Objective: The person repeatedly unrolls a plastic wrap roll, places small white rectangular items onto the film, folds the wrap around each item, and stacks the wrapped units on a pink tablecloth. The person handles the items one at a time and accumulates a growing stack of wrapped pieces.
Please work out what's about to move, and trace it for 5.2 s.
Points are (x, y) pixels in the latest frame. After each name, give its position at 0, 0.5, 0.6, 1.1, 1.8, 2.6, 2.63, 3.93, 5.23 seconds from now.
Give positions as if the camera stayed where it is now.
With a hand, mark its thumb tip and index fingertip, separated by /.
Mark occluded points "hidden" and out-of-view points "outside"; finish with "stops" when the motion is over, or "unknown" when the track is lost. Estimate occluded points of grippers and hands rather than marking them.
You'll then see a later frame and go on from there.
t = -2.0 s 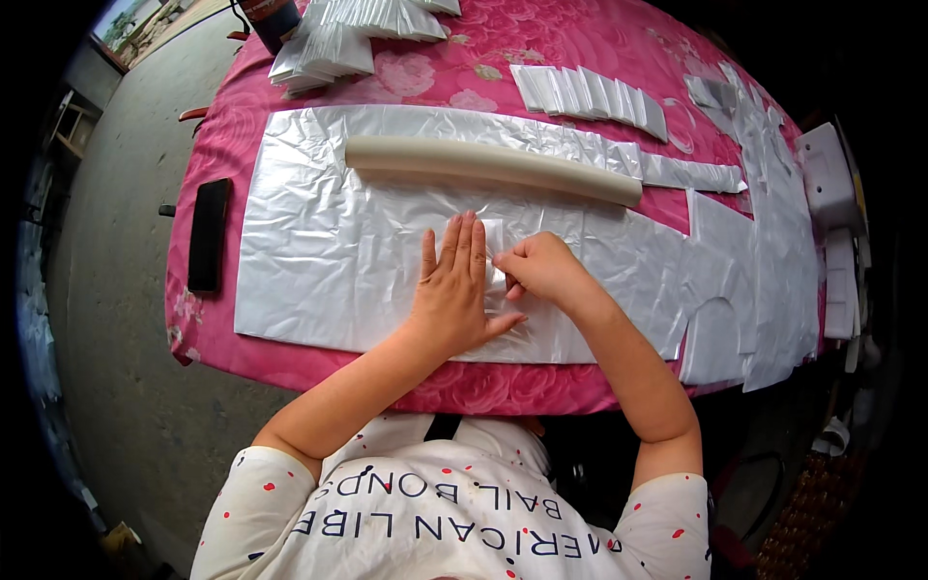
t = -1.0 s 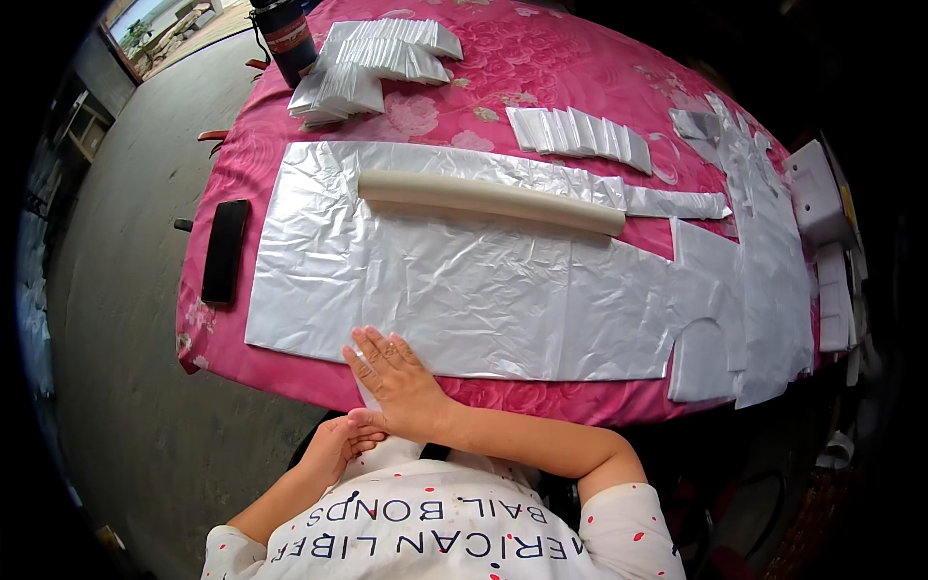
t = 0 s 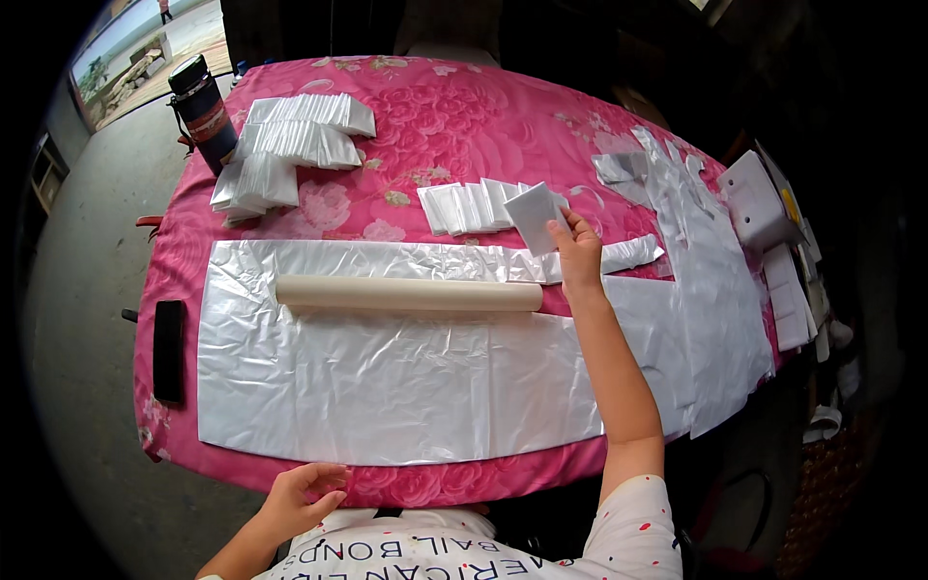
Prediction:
cream plastic tube: (409, 294) (409, 294) (409, 294) (419, 372) (479, 376) (482, 379) (482, 379) (488, 387) (486, 379)
small folded white plastic bag: (535, 217) (557, 210) (566, 210) (566, 210) hidden hidden hidden hidden hidden
thin white plastic bag: hidden hidden hidden (389, 345) (412, 338) (403, 363) (404, 363) (367, 351) (370, 349)
left hand: (340, 495)/(342, 471) (347, 493)/(350, 471) (352, 491)/(356, 469) (435, 454)/(434, 401) (506, 435)/(499, 377) (449, 426)/(450, 422) (427, 423)/(428, 427) (472, 406)/(467, 360) (468, 406)/(465, 359)
right hand: (549, 224)/(551, 209) (529, 223)/(541, 207) (496, 270)/(501, 245) (460, 448)/(467, 407) (670, 362)/(675, 351) (463, 493)/(471, 455) (458, 501)/(467, 462) (486, 488)/(511, 484) (433, 213)/(413, 181)

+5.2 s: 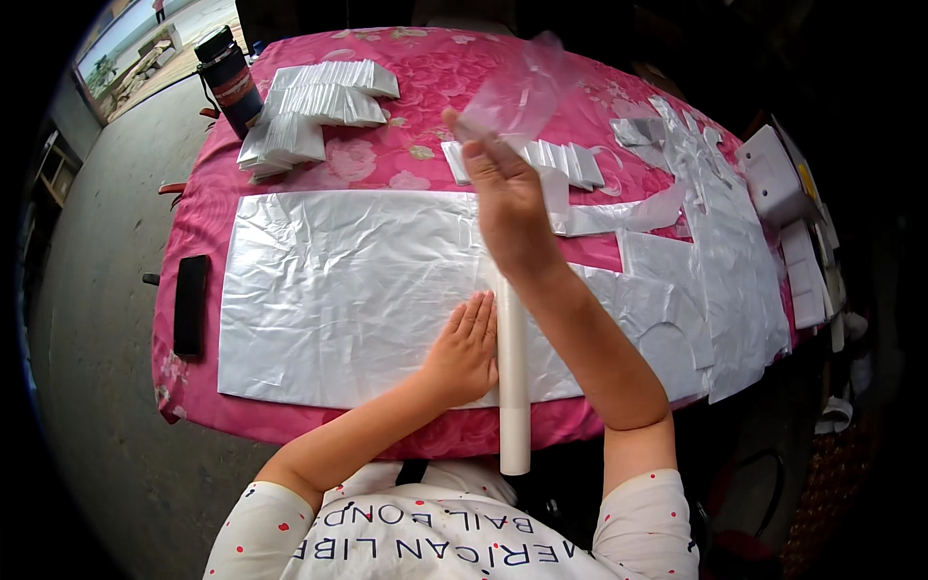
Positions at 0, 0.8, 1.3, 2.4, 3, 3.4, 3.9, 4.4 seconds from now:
cream plastic tube: (512, 328) (517, 331) (507, 328) (297, 313) (299, 320) (356, 315) (377, 365) (359, 406)
thin white plastic bag: (399, 290) (363, 297) (369, 298) (284, 287) (277, 289) (347, 266) (385, 345) (378, 367)
left hand: (494, 355)/(492, 307) (479, 283)/(479, 247) (467, 231)/(469, 223) (284, 439)/(250, 403) (271, 485)/(337, 448) (334, 473)/(381, 448) (347, 437)/(362, 443) (322, 473)/(353, 480)
right hand: (466, 146)/(445, 121) (497, 366)/(475, 336) (507, 410)/(496, 365) (252, 348)/(243, 317) (266, 292)/(264, 272) (324, 285)/(324, 251) (400, 274)/(412, 257) (438, 261)/(433, 266)

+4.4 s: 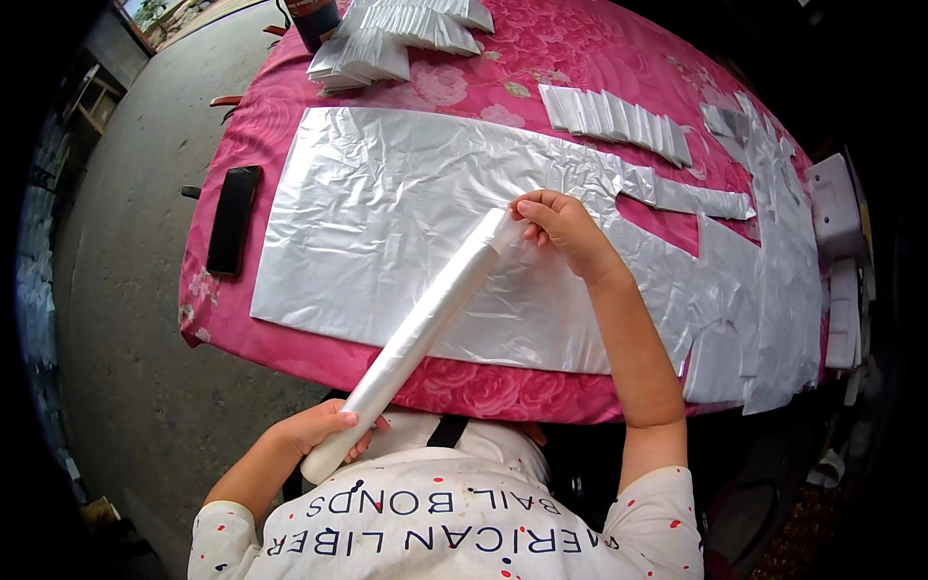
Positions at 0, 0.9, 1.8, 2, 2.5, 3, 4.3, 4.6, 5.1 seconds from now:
cream plastic tube: (406, 349) (398, 395) (499, 305) (499, 305) (620, 218) (498, 264) (516, 179) stops
thin white plastic bag: (438, 309) (571, 257) (525, 243) (511, 243) (505, 254) (499, 240) (497, 292) (498, 252) (502, 256)
left hand: (355, 420)/(383, 429) (338, 465)/(350, 442) (478, 409)/(503, 351) (477, 420)/(500, 356) (479, 429)/(513, 371) (489, 424)/(515, 374) (465, 394)/(481, 279) (446, 292)/(448, 246) (495, 341)/(492, 275)
right hand: (520, 203)/(512, 209) (653, 184)/(652, 187) (580, 164)/(582, 158) (544, 265)/(551, 219) (639, 284)/(651, 244) (536, 285)/(520, 248) (517, 321)/(501, 300) (512, 278)/(514, 293) (512, 294)/(530, 270)

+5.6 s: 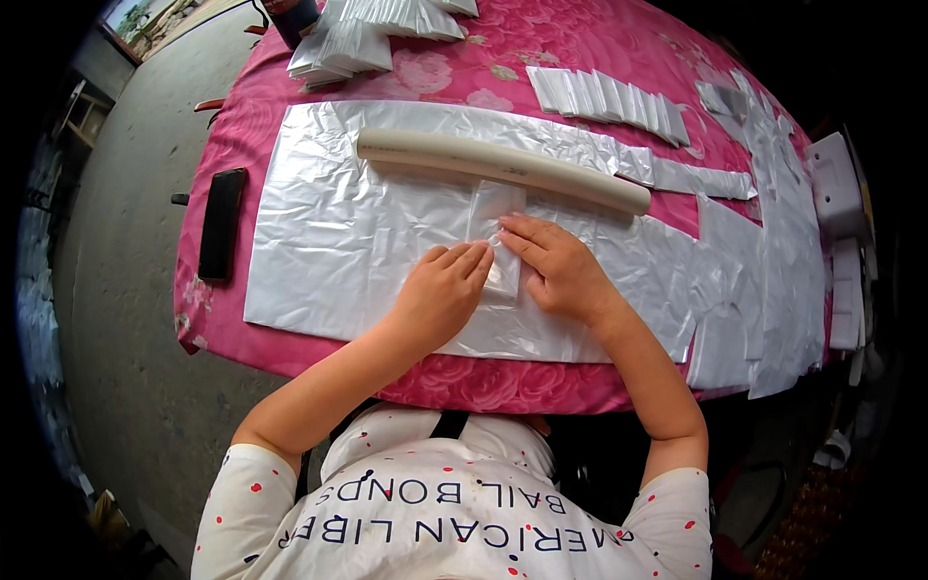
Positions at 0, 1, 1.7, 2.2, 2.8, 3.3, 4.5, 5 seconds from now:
thin white plastic bag: (496, 244) (487, 311) (487, 265) (493, 269) (484, 263) (360, 364) (643, 126) (645, 121)
left hand: (472, 286)/(488, 251) (451, 348)/(476, 317) (463, 280)/(439, 225) (520, 315)/(498, 234) (486, 314)/(457, 230) (364, 406)/(375, 395) (494, 136)/(492, 116) (558, 82)/(544, 97)
right hand: (528, 267)/(507, 237) (518, 334)/(504, 319) (507, 272)/(513, 290) (509, 268)/(514, 292) (514, 286)/(525, 259) (342, 385)/(334, 324) (660, 123)/(657, 109) (646, 111)/(660, 115)

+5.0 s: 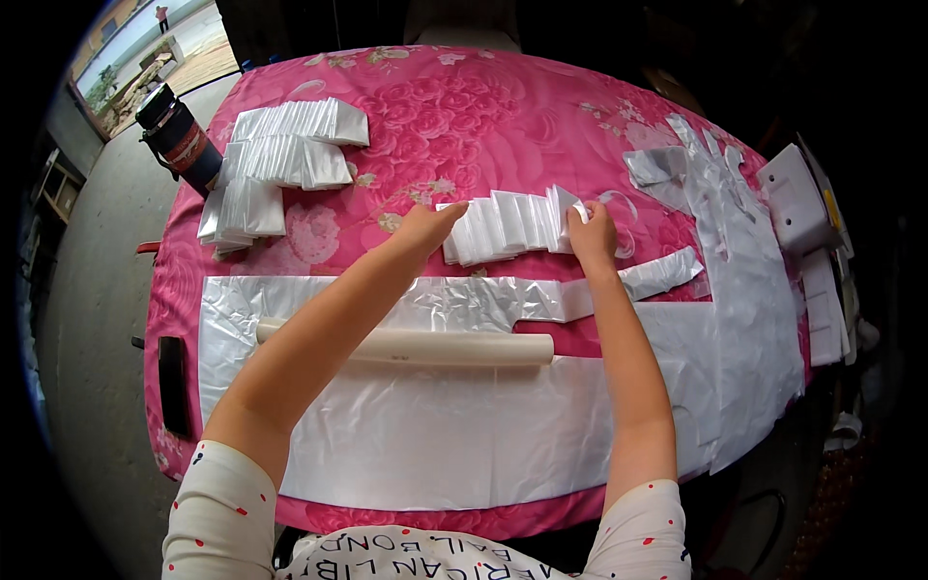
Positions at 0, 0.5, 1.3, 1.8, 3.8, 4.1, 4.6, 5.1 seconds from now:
bunch of folded white plastic bags: (510, 225) (487, 210) (430, 427) (348, 331) (276, 207) (273, 205) (282, 206) (281, 205)
left hand: (462, 206)/(453, 220) (506, 214)/(489, 215) (434, 451)/(421, 402) (353, 358)/(346, 314) (242, 230)/(258, 241) (249, 235)/(260, 237) (256, 241)/(271, 233) (272, 224)/(294, 220)
right hand: (569, 208)/(587, 204) (494, 219)/(502, 207) (423, 437)/(443, 378) (343, 389)/(362, 299) (322, 241)/(332, 200) (327, 232)/(335, 192) (337, 185)/(353, 164) (340, 181)/(343, 162)

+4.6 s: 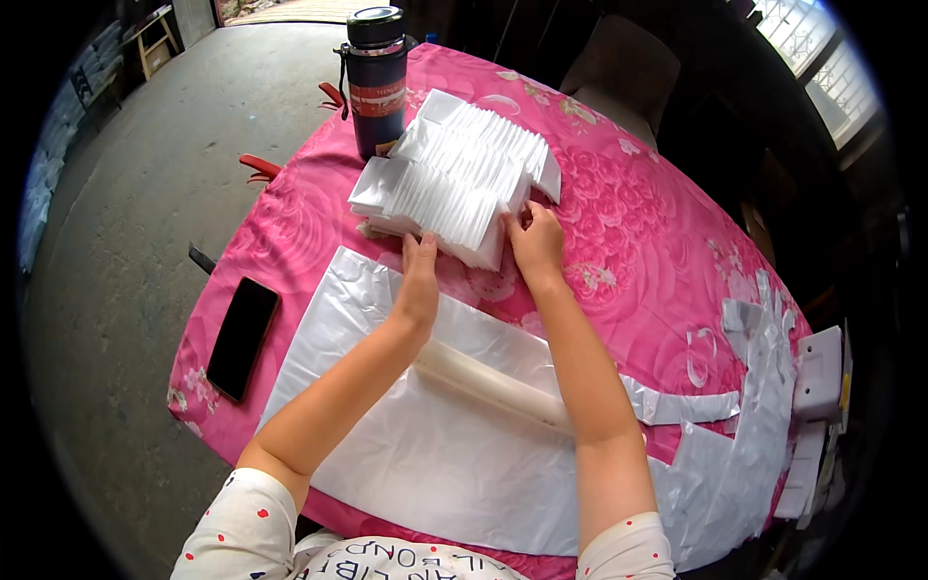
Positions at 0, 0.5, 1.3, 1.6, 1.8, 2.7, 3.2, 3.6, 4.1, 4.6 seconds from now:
cream plastic tube: (489, 387) (489, 387) (489, 387) (489, 387) (489, 387) (552, 469) (563, 482) (571, 498) (557, 491) (566, 491)
thin white plastic bag: hidden hidden hidden hidden hidden (526, 458) (524, 455) (514, 460) (446, 386) (439, 381)
left hand: (417, 237)/(418, 229) (452, 233)/(454, 232) (438, 238)/(432, 239) (435, 257)/(422, 246) (434, 344)/(416, 284) (551, 539)/(575, 486) (557, 541)/(580, 490) (567, 546)/(576, 518) (366, 419)/(370, 407) (346, 401)/(346, 380)
right hand: (506, 219)/(526, 207) (513, 218)/(521, 200) (534, 195)/(549, 178) (553, 214)/(565, 200) (554, 318)/(555, 296) (645, 491)/(664, 468) (694, 502)/(697, 504) (547, 566)/(560, 552) (516, 574)/(543, 565) (519, 573)/(527, 569)

